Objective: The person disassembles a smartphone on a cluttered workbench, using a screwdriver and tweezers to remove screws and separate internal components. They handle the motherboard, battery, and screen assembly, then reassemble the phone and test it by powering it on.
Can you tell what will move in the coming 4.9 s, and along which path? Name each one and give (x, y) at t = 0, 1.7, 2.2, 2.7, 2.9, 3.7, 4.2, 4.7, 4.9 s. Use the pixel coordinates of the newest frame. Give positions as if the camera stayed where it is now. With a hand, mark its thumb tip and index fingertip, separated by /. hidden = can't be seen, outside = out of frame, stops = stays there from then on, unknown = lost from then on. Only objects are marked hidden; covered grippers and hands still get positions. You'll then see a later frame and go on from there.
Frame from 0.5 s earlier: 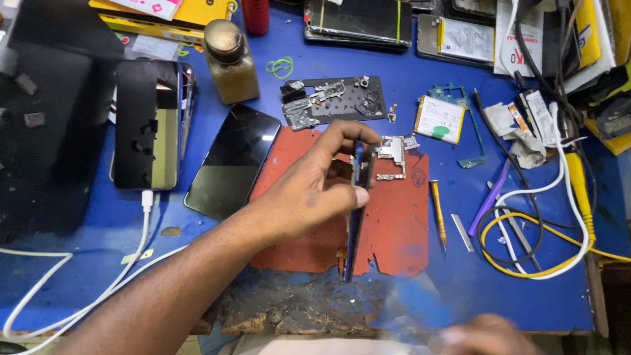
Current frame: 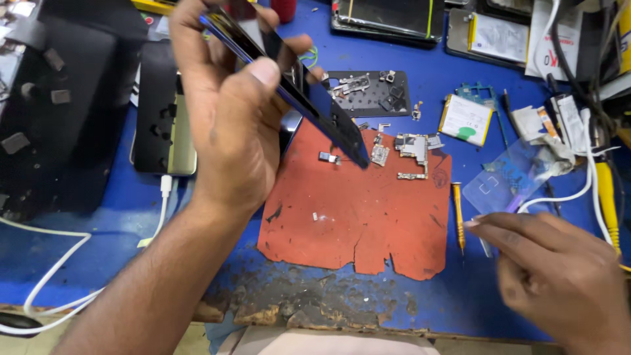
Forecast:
blue smartphone frame: (286, 94) (313, 115) (328, 123) (332, 127) (344, 149) (372, 144) (364, 124) (356, 116) (351, 113)
phone screen panel with grey back: (294, 79) (324, 104) (341, 109) (346, 113) (361, 139) (484, 154) (534, 154) (580, 132) (582, 124)
left hand: (264, 79)/(224, 10) (313, 118)/(280, 30) (336, 144)/(313, 52) (339, 150)/(320, 62) (346, 169)/(337, 83) (365, 175)/(359, 80) (359, 174)/(337, 72) (347, 157)/(311, 34) (344, 152)/(301, 31)
right hand: (492, 241)/(470, 219) (510, 54)/(504, 45) unknown

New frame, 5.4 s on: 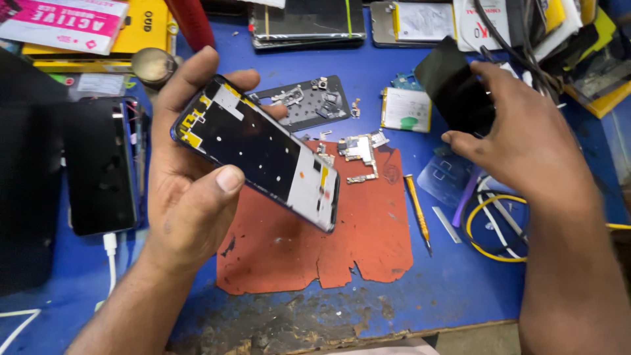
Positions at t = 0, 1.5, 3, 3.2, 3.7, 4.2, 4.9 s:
blue smartphone frame: (258, 154) (292, 217) (337, 209) (335, 209) (333, 203) (288, 215) (341, 223)
phone screen panel with grey back: (456, 87) (433, 115) stops
thin metal blade: (446, 224) (446, 224) (446, 224) (446, 224) (439, 212) (437, 242) (391, 163)
left hand: (235, 173)/(205, 64) (261, 135)/(338, 123) (335, 249)/(313, 174) (332, 251)/(310, 175) (329, 246)/(320, 171) (262, 257)/(251, 185) (305, 263)/(318, 188)
right hand: (448, 140)/(480, 61) (407, 132)/(410, 121) (452, 164)/(448, 144) (459, 194)/(456, 179) (445, 223)/(451, 215) (446, 250)/(449, 233) (383, 178)/(377, 166)

